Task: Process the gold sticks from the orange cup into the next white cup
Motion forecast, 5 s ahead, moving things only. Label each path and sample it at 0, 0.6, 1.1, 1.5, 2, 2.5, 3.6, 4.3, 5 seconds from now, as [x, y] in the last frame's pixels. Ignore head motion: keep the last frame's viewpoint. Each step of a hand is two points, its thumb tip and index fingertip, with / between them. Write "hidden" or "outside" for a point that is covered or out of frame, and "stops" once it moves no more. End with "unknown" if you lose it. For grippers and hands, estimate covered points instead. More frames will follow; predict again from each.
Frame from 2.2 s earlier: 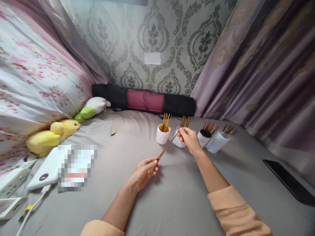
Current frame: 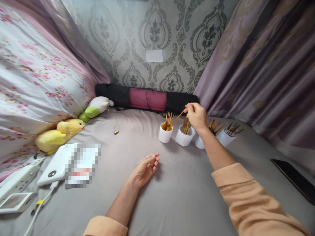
flat gold stick: [178, 118] [173, 122] [172, 124] [172, 124] [172, 123] [173, 123] hidden hidden hidden
left hand: [156, 156]/[158, 154] [156, 156]/[158, 154] [156, 156]/[158, 154] [156, 156]/[158, 154] [156, 156]/[158, 154] [156, 156]/[158, 154] [155, 156]/[157, 155] [156, 156]/[157, 154] [149, 153]/[151, 150]
right hand: [188, 104]/[185, 107] [180, 110]/[177, 113] [177, 114]/[175, 117] [177, 115]/[174, 117] [177, 115]/[174, 118] [179, 115]/[176, 117] [183, 120]/[179, 124] [166, 141]/[163, 145] [163, 146]/[160, 150]

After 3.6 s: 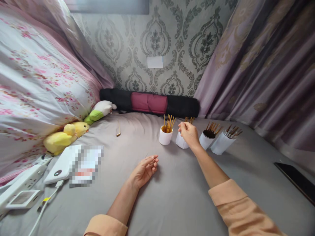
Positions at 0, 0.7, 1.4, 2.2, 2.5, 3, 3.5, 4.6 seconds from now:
left hand: [155, 157]/[157, 156] [155, 158]/[157, 156] [150, 154]/[151, 151] [134, 142]/[134, 141] [133, 139]/[131, 140] [126, 138]/[126, 138] [120, 135]/[120, 135] [119, 136]/[120, 135]
right hand: [181, 122]/[179, 126] [166, 143]/[163, 147] [163, 148]/[160, 152] stops

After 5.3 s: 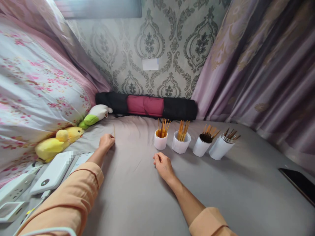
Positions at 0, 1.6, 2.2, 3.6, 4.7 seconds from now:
flat gold stick: [114, 132] [114, 132] [116, 133] [126, 145] [136, 149]
left hand: [114, 140]/[115, 140] [115, 137]/[114, 137] [119, 138]/[118, 137] [134, 151]/[135, 149] [145, 162]/[147, 158]

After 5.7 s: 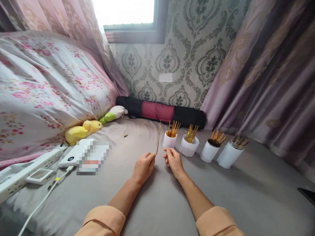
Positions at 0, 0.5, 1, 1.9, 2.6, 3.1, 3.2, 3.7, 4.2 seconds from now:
flat gold stick: [158, 138] [163, 143] [166, 147] [167, 149] [167, 150] [167, 150] [167, 150] [170, 146] [169, 150]
left hand: [154, 158]/[158, 157] [156, 159]/[159, 158] [156, 161]/[159, 159] [156, 161]/[159, 161] [159, 162]/[160, 159] [160, 164]/[160, 159] [159, 163]/[160, 158] [159, 162]/[161, 159] [162, 164]/[163, 160]

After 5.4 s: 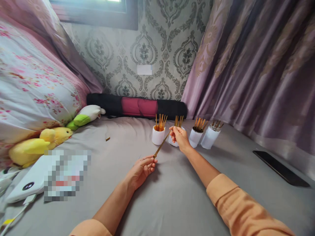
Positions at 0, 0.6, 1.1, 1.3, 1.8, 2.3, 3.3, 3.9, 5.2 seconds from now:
flat gold stick: [163, 143] [163, 143] [163, 142] [163, 142] [168, 133] [173, 122] [166, 121] [161, 122] [159, 124]
right hand: [174, 126]/[170, 129] [173, 125]/[171, 129] [172, 125]/[170, 128] [172, 124]/[171, 127] [179, 117]/[178, 120] [185, 110]/[183, 112] [173, 108]/[171, 110] [163, 111]/[161, 115] [160, 116]/[157, 118]

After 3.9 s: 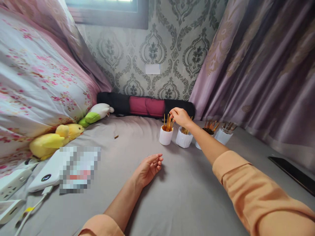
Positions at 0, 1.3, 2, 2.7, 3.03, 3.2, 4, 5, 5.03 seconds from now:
left hand: [160, 156]/[161, 155] [160, 156]/[161, 155] [159, 155]/[161, 154] [159, 155]/[160, 154] [159, 155]/[160, 154] [158, 155]/[160, 154] [158, 155]/[159, 153] [133, 142]/[132, 141] [133, 142]/[131, 141]
right hand: [172, 111]/[170, 115] [168, 116]/[165, 118] [172, 115]/[169, 117] [179, 123]/[178, 127] [176, 133]/[175, 138] [172, 138]/[170, 145] [170, 145]/[166, 152] stops

